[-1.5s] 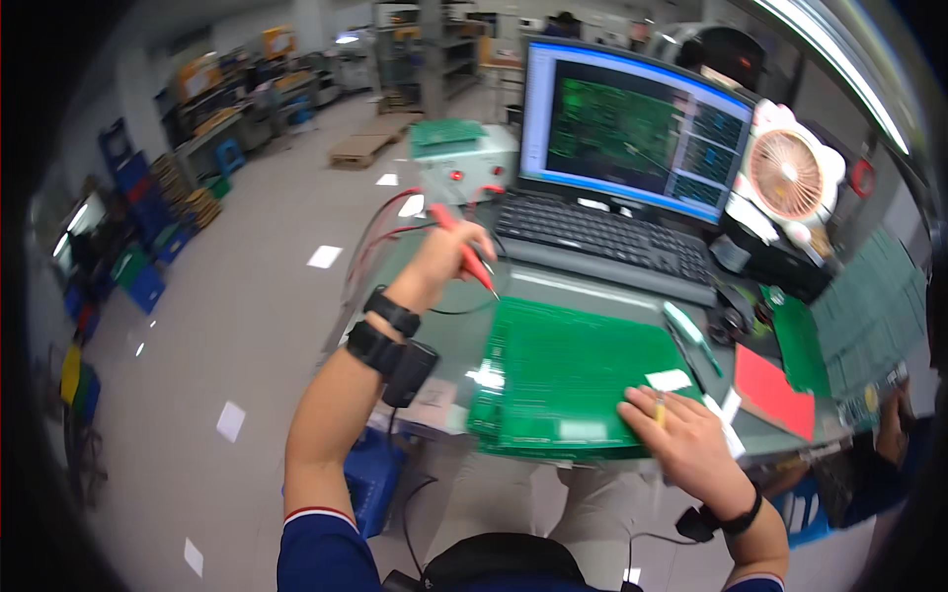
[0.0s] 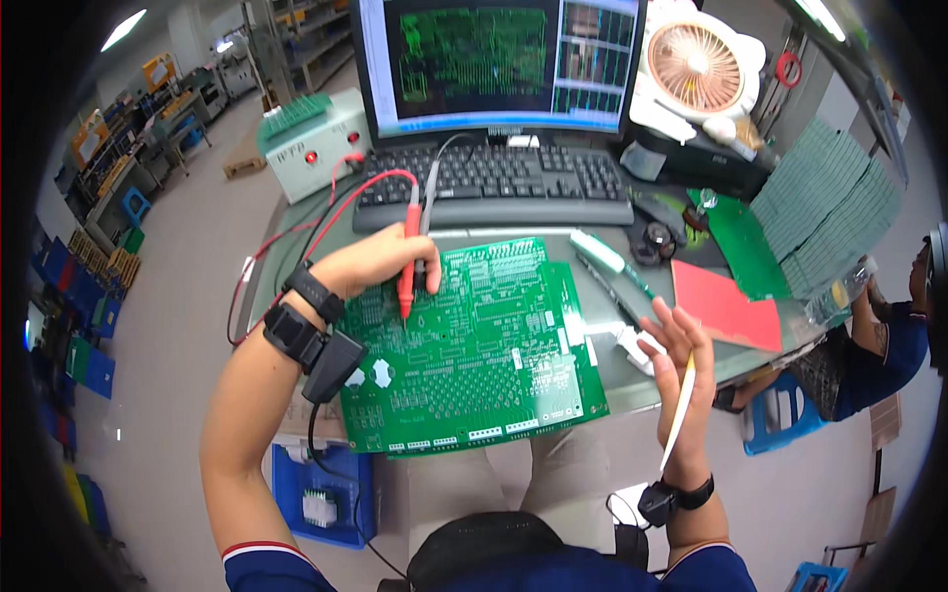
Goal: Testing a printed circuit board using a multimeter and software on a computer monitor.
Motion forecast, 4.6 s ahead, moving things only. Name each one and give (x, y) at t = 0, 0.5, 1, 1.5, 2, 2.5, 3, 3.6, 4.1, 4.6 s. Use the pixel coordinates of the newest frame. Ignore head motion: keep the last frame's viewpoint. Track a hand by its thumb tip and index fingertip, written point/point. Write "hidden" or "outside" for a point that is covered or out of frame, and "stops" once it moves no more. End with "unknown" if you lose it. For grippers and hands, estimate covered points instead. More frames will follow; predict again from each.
red and gray multimeter probes: (415, 249) (420, 258) (411, 289) (413, 325) (427, 334) stops
white and yellow craft knife: (681, 403) (701, 253) (715, 233) (589, 367) (571, 380) (579, 379) stops
left hand: (434, 254)/(430, 287) (440, 258)/(442, 294) (449, 293)/(454, 312) (439, 327)/(435, 380) (448, 348)/(446, 394) stops
right hand: (661, 355)/(676, 308) (670, 219)/(668, 193) (689, 194)/(684, 189) (533, 388)/(524, 385) (525, 401)/(524, 388) (524, 400)/(535, 386) stops

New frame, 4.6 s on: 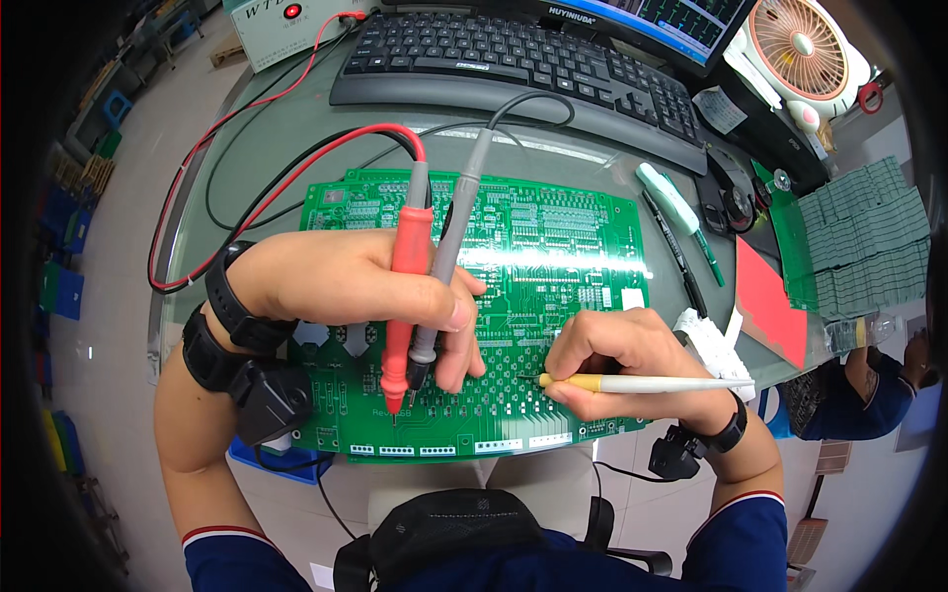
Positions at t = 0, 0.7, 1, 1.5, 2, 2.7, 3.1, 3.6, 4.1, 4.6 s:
red and gray multimeter probes: (425, 280) (408, 281) (405, 277) (424, 283) (436, 286) (371, 246) (333, 228) (329, 212) stops
white and yellow craft knife: (641, 383) (700, 407) (743, 390) (742, 368) (613, 423) (825, 431) (795, 404) (786, 412) (778, 414) (787, 413)
left hand: (468, 315)/(455, 386) (454, 310)/(439, 381) (451, 308)/(432, 378) (462, 304)/(448, 376) (474, 309)/(460, 377) (397, 256)/(376, 302) (365, 231)/(350, 263) (347, 224)/(333, 250) (350, 223)/(338, 242) (351, 224)/(341, 240)
right hand: (555, 396)/(573, 383) (636, 414)/(622, 369) (719, 360)/(724, 332) (706, 329)/(716, 326) (576, 404)/(583, 402) (834, 407)/(814, 377) (785, 380)/(793, 367) (774, 384)/(785, 374) (772, 380)/(785, 373) (778, 377)/(786, 363)

